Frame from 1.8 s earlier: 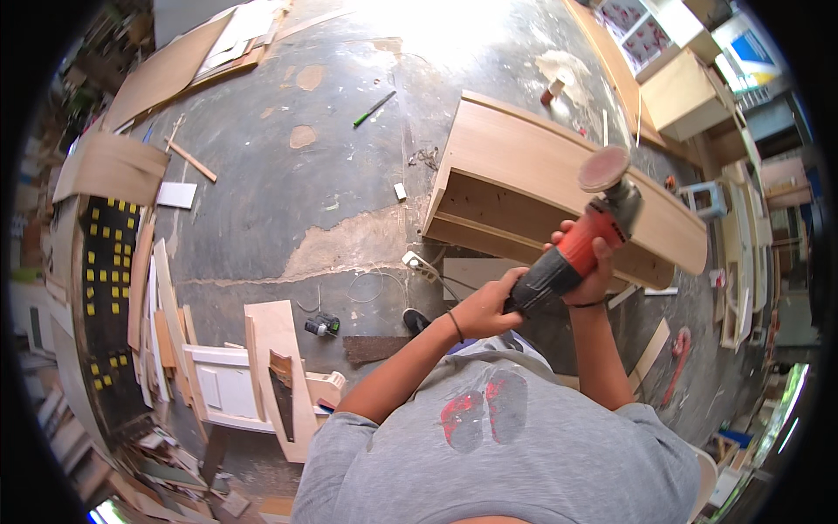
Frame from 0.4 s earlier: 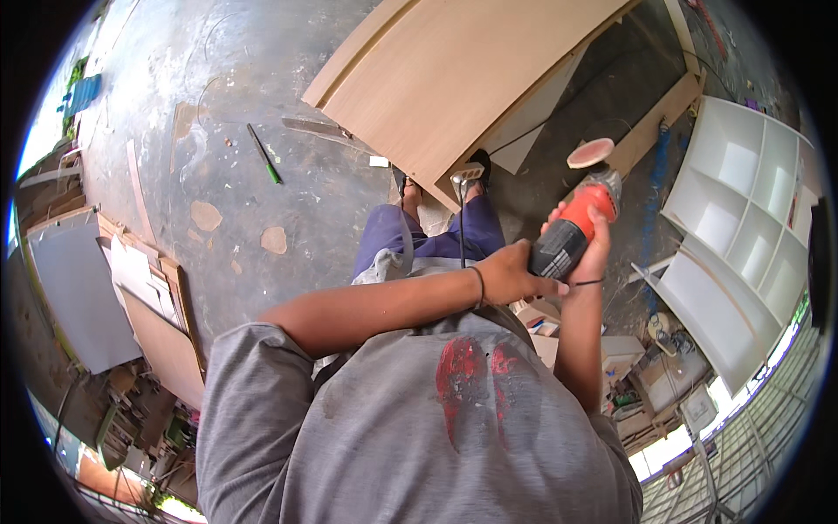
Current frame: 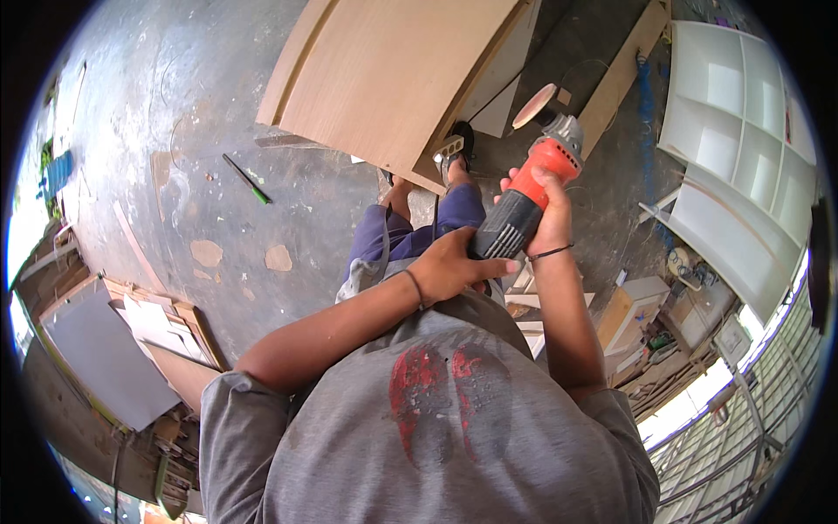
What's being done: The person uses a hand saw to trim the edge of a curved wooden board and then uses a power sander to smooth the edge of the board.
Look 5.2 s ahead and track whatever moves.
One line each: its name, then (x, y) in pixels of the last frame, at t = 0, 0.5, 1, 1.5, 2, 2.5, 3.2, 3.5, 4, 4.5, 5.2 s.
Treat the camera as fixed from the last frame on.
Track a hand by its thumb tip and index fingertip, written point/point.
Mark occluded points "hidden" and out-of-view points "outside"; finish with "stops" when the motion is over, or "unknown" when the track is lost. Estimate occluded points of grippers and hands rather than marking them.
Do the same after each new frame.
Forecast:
red and black angle grinder with sanding disc: (534, 183) (526, 191) (506, 199) (478, 201) (465, 204) (463, 197) (456, 202) (453, 204) (454, 198) (451, 199) (455, 189)
left hand: (516, 271)/(487, 257) (502, 278)/(482, 246) (483, 279)/(460, 253) (495, 242)/(477, 259) (479, 237)/(466, 261) (480, 221)/(466, 254) (473, 231)/(465, 261) (467, 229)/(461, 261) (466, 222)/(460, 255) (464, 224)/(457, 256) (468, 208)/(461, 242)
right hand: (539, 170)/(531, 158) (542, 166)/(526, 158) (516, 167)/(496, 170) (488, 175)/(469, 183) (474, 180)/(456, 185) (471, 169)/(448, 171) (466, 179)/(448, 189) (463, 178)/(443, 192) (464, 172)/(443, 186) (460, 175)/(439, 189) (465, 162)/(448, 176)

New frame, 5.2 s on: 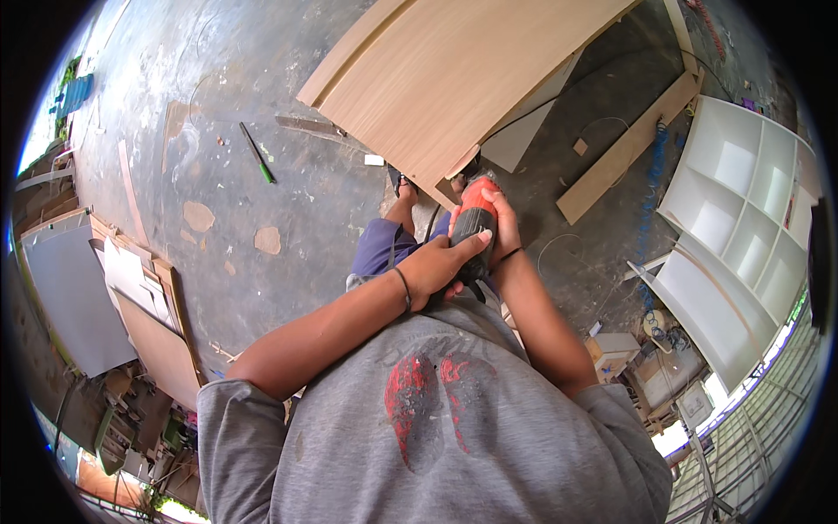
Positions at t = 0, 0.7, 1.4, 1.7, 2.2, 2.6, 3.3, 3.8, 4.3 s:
red and black angle grinder with sanding disc: (475, 212) (478, 204) (517, 157) (522, 167) (498, 180) (535, 141) (603, 93) (559, 134) (557, 120)
left hand: (487, 232)/(471, 262) (481, 221)/(478, 241) (526, 159)/(521, 190) (531, 178)/(520, 206) (506, 188)/(502, 217) (550, 143)/(543, 173) (616, 98)/(611, 128) (580, 157)/(553, 150) (581, 135)/(545, 130)
right hand: (488, 189)/(468, 198) (482, 182)/(463, 190) (522, 130)/(502, 139) (524, 142)/(504, 148) (497, 159)/(485, 161) (533, 122)/(519, 130) (603, 75)/(578, 84) (560, 109)/(535, 120) (554, 99)/(535, 106)

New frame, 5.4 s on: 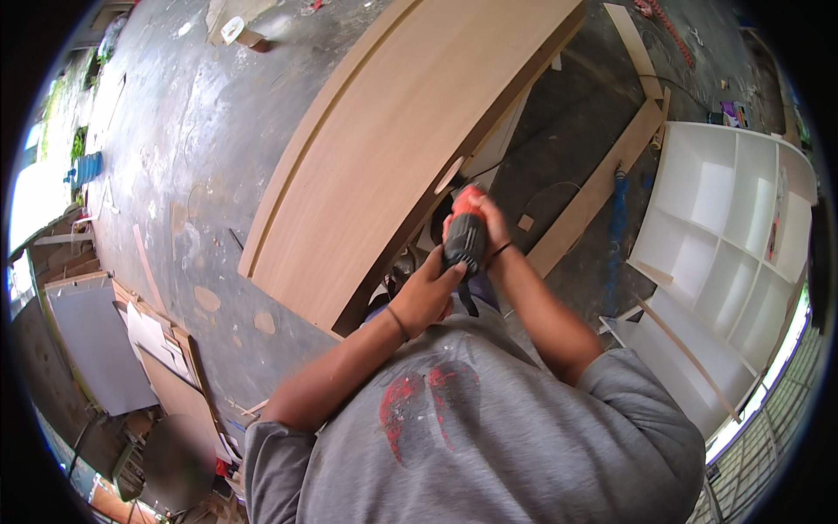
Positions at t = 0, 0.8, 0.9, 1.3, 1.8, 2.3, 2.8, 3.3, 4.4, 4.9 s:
red and black angle grinder with sanding disc: (466, 223) (468, 193) (480, 179) (492, 197) (447, 221) (463, 195) (507, 140) (538, 124) (528, 112) (564, 75)
left hand: (461, 265)/(452, 250) (464, 217)/(465, 220) (477, 202)/(478, 206) (483, 227)/(482, 224) (446, 248)/(443, 249) (469, 212)/(460, 224) (521, 146)/(509, 165) (552, 139)/(537, 152) (542, 108)/(534, 130) (581, 75)/(570, 92)
right hand: (473, 195)/(454, 209) (470, 166)/(469, 169) (481, 152)/(480, 154) (496, 167)/(484, 170) (448, 195)/(445, 199) (463, 172)/(461, 176) (503, 123)/(501, 128) (538, 101)/(525, 106) (523, 98)/(517, 103) (560, 61)/(550, 67)

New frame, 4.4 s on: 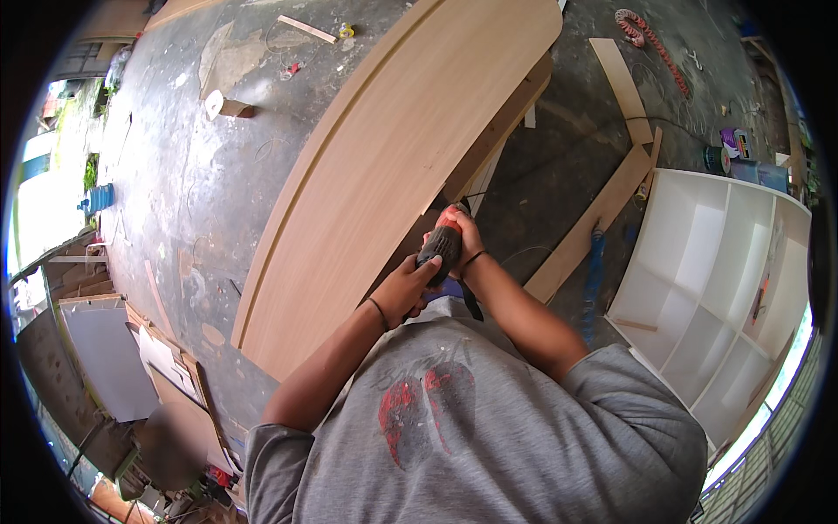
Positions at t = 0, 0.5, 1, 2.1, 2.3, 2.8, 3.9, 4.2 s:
red and black angle grinder with sanding disc: (444, 238) (486, 191) (452, 238) (515, 148) (534, 126) (493, 186) (508, 170) (497, 176)
left hand: (437, 256)/(436, 268) (487, 209)/(481, 221) (452, 260)/(449, 267) (522, 149)/(513, 169) (543, 131)/(532, 149) (501, 197)/(491, 214) (522, 176)/(508, 195) (507, 180)/(495, 199)
right hand: (450, 212)/(448, 213) (491, 166)/(485, 169) (458, 207)/(447, 217) (517, 127)/(510, 133) (534, 109)/(528, 114) (495, 164)/(486, 172) (508, 152)/(489, 170) (495, 158)/(489, 162)

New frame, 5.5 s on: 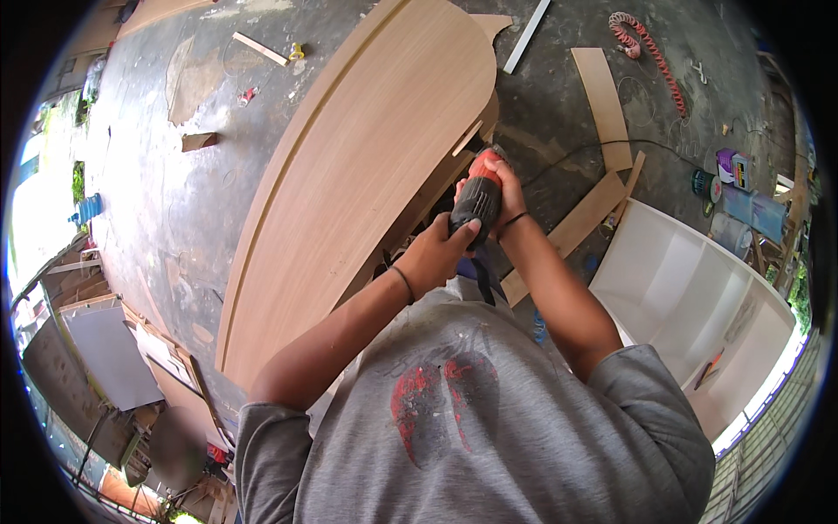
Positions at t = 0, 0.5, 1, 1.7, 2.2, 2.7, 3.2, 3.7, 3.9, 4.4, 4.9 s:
red and black angle grinder with sanding disc: (479, 194) (421, 252) (453, 205) (446, 228) (462, 202) (498, 162) (517, 179) (472, 205) (465, 203) (480, 183) (589, 122)
left hand: (475, 224)/(464, 230) (413, 279)/(411, 286) (446, 226)/(440, 237) (446, 257)/(438, 262) (459, 226)/(449, 235) (502, 180)/(491, 194) (523, 208)/(507, 215) (470, 232)/(451, 226) (463, 229)/(441, 221) (475, 207)/(452, 201) (518, 238)/(503, 209)
right hand: (489, 161)/(474, 171) (434, 216)/(425, 220) (465, 171)/(460, 176) (450, 199)/(437, 210) (471, 170)/(458, 176) (504, 129)/(484, 145) (522, 148)/(500, 165) (478, 170)/(461, 183) (469, 170)/(455, 183) (488, 151)/(467, 168) (599, 98)/(574, 106)

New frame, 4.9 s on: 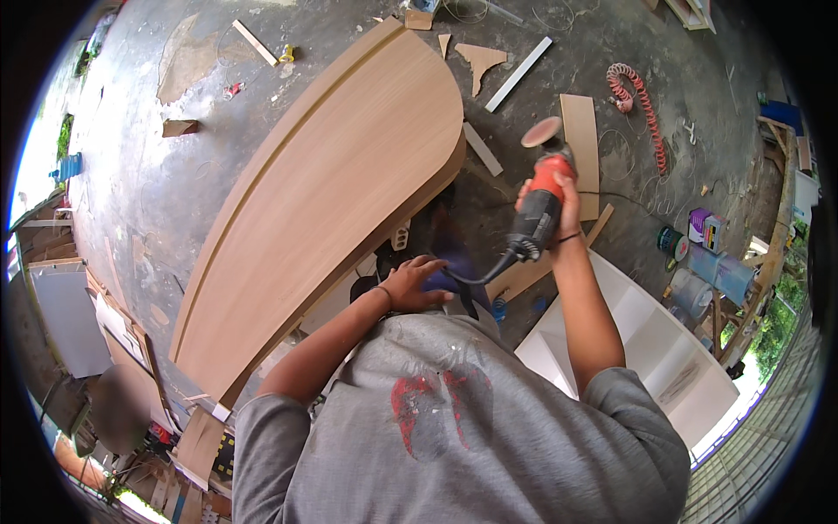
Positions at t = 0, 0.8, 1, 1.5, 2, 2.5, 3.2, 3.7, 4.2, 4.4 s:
red and black angle grinder with sanding disc: (545, 194) (740, 223) (749, 248) (571, 226) (498, 181) (495, 182) (487, 195) (469, 212) (469, 218) (487, 189)
white power strip with black cable: (401, 236) (537, 180) (588, 171) (511, 214) hidden hidden hidden hidden hidden hidden
left hand: (450, 296)/(444, 263) (689, 201)/(676, 214) (695, 264)/(686, 260) (509, 276)/(484, 240) (512, 254)/(485, 234) (513, 247)/(480, 226) (496, 259)/(467, 233) (466, 275)/(442, 247) (464, 283)/(439, 255) (495, 257)/(465, 235)
right hand: (560, 173)/(534, 175) (758, 231)/(739, 191) (765, 253)/(750, 211) (583, 217)/(569, 202) (489, 184)/(486, 179) (490, 180)/(483, 180) (483, 191)/(479, 184) (462, 209)/(460, 202) (464, 216)/(460, 210) (483, 188)/(476, 189)

